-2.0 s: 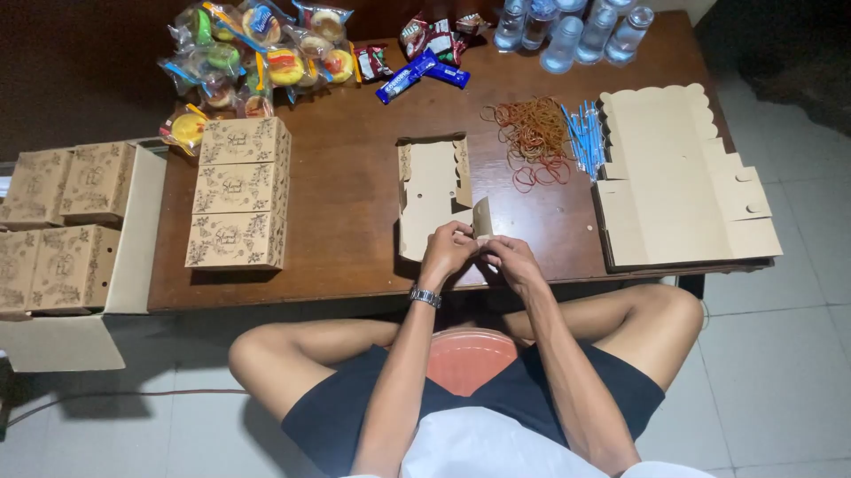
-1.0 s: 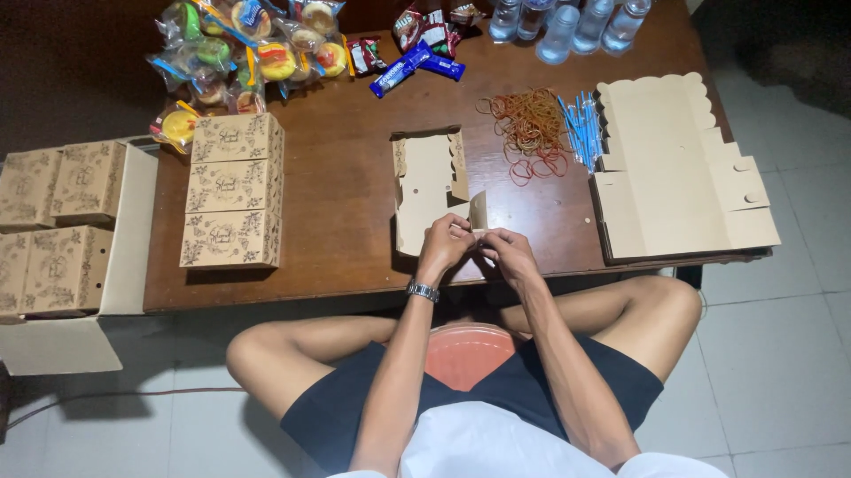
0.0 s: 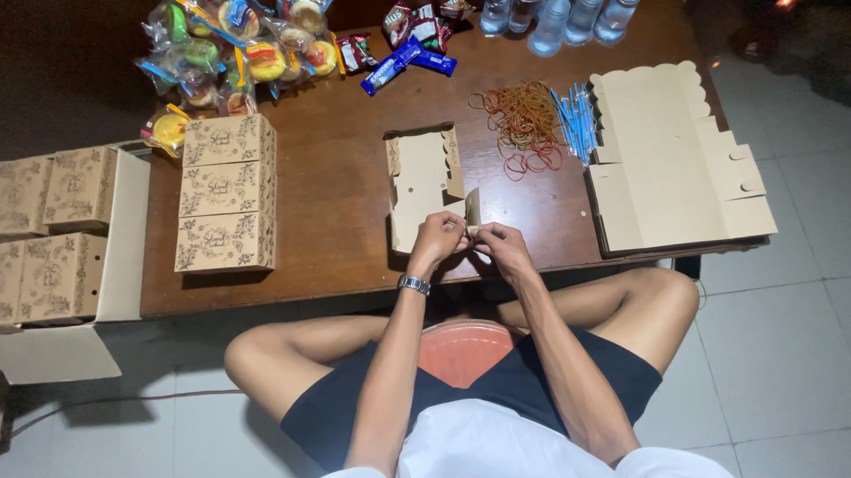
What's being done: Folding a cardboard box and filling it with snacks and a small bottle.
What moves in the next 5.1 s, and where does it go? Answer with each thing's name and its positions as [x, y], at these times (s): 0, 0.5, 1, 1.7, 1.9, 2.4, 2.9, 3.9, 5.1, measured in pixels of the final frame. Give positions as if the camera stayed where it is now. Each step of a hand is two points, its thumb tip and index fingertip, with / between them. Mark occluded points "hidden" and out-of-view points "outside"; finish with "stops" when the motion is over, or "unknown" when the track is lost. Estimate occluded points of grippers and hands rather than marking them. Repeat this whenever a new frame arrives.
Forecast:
left hand: [462, 229]/[468, 225] [466, 234]/[465, 226] [467, 234]/[467, 224] [466, 233]/[467, 222] [467, 234]/[466, 223] [465, 232]/[467, 223] [464, 233]/[470, 223] [404, 221]/[371, 199] [415, 198]/[403, 196]
right hand: [471, 234]/[470, 231] [467, 234]/[468, 231] [470, 233]/[471, 231] [466, 227]/[471, 226] [463, 230]/[469, 228] [466, 233]/[472, 229] [467, 231]/[474, 232] [444, 211]/[463, 180] [437, 211]/[448, 175]

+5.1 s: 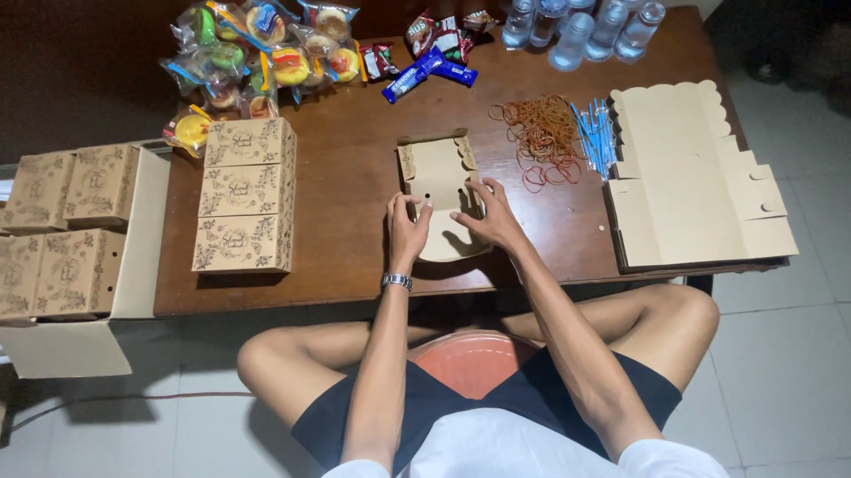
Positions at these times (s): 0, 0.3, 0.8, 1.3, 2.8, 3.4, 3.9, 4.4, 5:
left hand: [430, 204]/[418, 202] [426, 209]/[408, 207] [418, 210]/[401, 191] [423, 209]/[405, 202] [414, 213]/[408, 203] [405, 208]/[412, 206] [425, 223]/[417, 212] [405, 223]/[408, 223] [413, 218]/[412, 228]
right hand: [452, 217]/[464, 183] [457, 213]/[474, 193] [475, 214]/[481, 173] [471, 206]/[479, 187] [470, 197]/[473, 191] [411, 209]/[409, 210] [418, 210]/[418, 210] stops

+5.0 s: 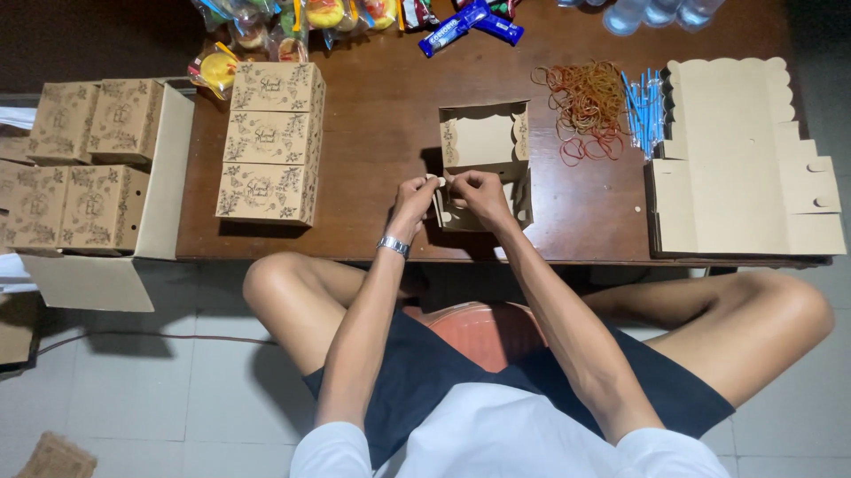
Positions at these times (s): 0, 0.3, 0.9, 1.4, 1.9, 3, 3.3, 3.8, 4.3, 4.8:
left hand: [440, 183]/[437, 193] [440, 184]/[439, 191] [445, 182]/[442, 185] [444, 183]/[440, 186] [449, 181]/[437, 180] [445, 188]/[438, 166] [445, 187]/[437, 167] [449, 184]/[441, 164] [448, 182]/[442, 166] [460, 165]/[427, 147]
right hand: [449, 180]/[446, 180] [441, 185]/[444, 178] [441, 184]/[445, 177] [446, 179]/[448, 176] [452, 182]/[448, 178] [448, 177]/[446, 168] [451, 176]/[448, 167] [453, 179]/[448, 170] [447, 183]/[450, 177] [535, 152]/[544, 146]

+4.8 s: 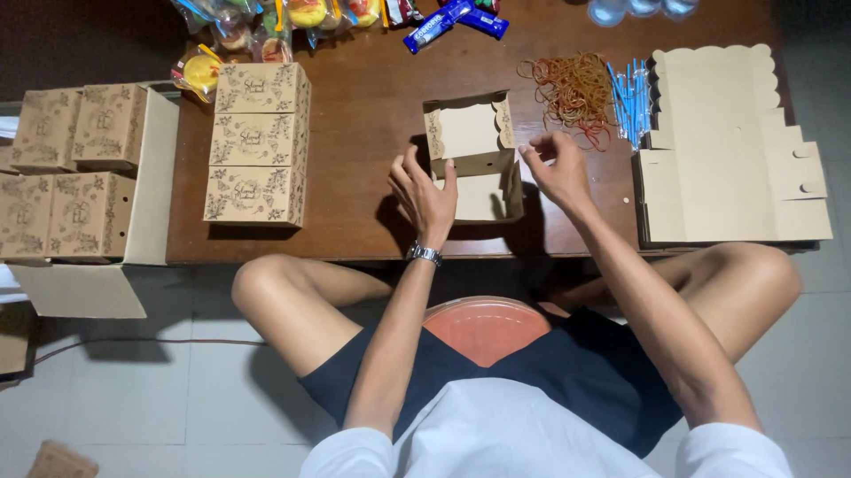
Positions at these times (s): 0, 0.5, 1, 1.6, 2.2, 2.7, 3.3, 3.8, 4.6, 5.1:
brown cardboard snack box with scalloped lid: [473, 158] [470, 159] [473, 162] [472, 162] [473, 163] [470, 165] [472, 165] [470, 165] [473, 163] [474, 178]
left hand: [448, 165]/[414, 148] [511, 162]/[512, 165] [508, 169]/[512, 165] [510, 172]/[514, 165] [509, 174]/[510, 170] [508, 177]/[505, 176] [513, 178]/[509, 176] [506, 179]/[501, 176] [455, 139]/[431, 121] [426, 154]/[424, 128]
right hand: [524, 150]/[533, 143] [519, 178]/[517, 176] [525, 177]/[521, 177] [518, 177]/[518, 181] [516, 178]/[517, 184] [515, 171]/[513, 175] [508, 178]/[515, 176] [511, 173]/[513, 169] [508, 177]/[517, 177] [508, 159]/[529, 137]

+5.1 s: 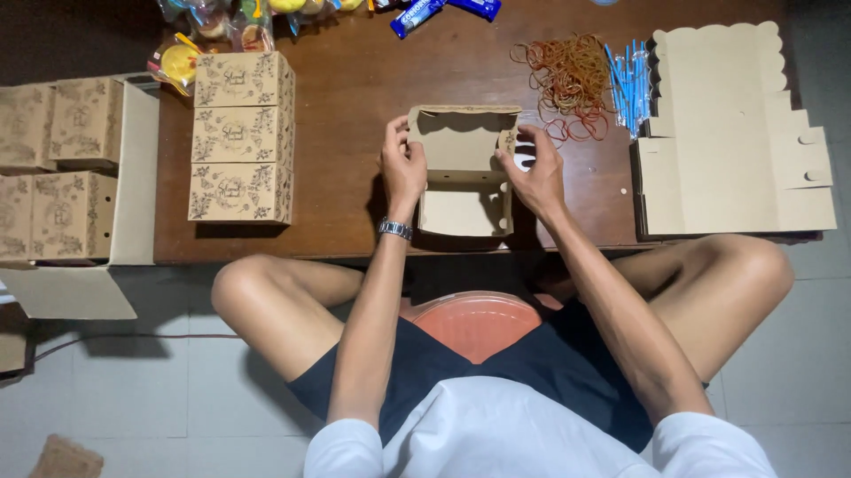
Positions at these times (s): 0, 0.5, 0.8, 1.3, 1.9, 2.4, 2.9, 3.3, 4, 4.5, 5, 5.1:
brown cardboard snack box with scalloped lid: [464, 171] [467, 181] [466, 184] [470, 185] [472, 187] [470, 184] stops
left hand: [414, 147]/[410, 120] [412, 159]/[411, 136] [411, 163]/[409, 138] [418, 168]/[417, 131] [420, 169]/[421, 132] [417, 145]/[418, 125] [419, 152]/[424, 133] [417, 149]/[421, 122] [425, 144]/[430, 119] [433, 133]/[415, 108] [433, 136]/[424, 111] [431, 139]/[426, 113]
right hand: [499, 151]/[521, 127] [501, 161]/[520, 129] [501, 164]/[524, 129] [505, 167]/[529, 119] [504, 171]/[531, 123] [509, 164]/[531, 113] [510, 162]/[531, 111] [520, 159]/[528, 104] [524, 145]/[524, 102] [523, 137]/[525, 116] [531, 142]/[541, 95] [530, 143]/[534, 98]

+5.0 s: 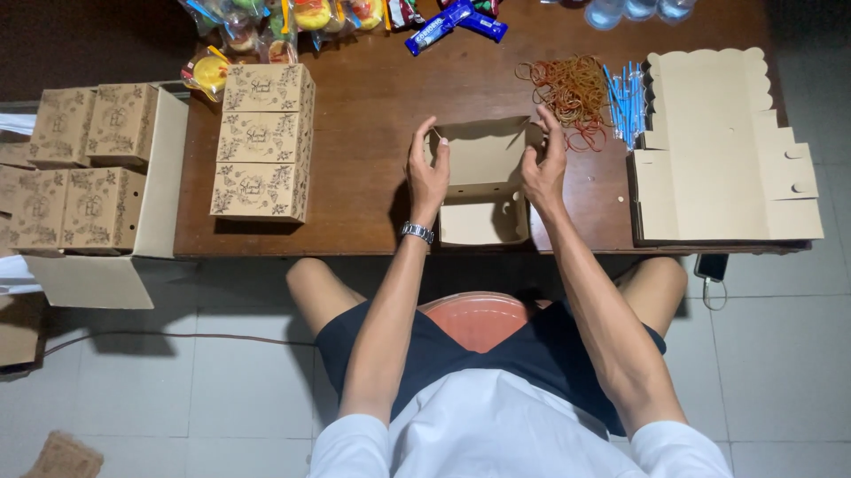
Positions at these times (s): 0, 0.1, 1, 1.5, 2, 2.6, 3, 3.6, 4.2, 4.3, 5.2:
brown cardboard snack box with scalloped lid: [481, 182] [481, 182] [488, 184] [490, 183] [490, 182] [492, 181] [494, 181] stops
left hand: [442, 139]/[434, 116] [440, 142]/[436, 119] [439, 147]/[437, 125] [439, 151]/[439, 138] [436, 147]/[442, 141] [447, 145]/[444, 143] [445, 145]/[441, 142] [449, 148]/[446, 143] [447, 149]/[446, 144] [447, 146]/[448, 142] [455, 148]/[453, 142]
right hand: [533, 147]/[542, 104] [531, 148]/[536, 107] [446, 156]/[455, 148] [449, 144]/[447, 141] [450, 147]/[450, 141] [448, 148]/[446, 141] [451, 149]/[449, 143] [451, 151]/[453, 142] [447, 150]/[450, 142] [448, 150]/[451, 141] [455, 153]/[454, 145]

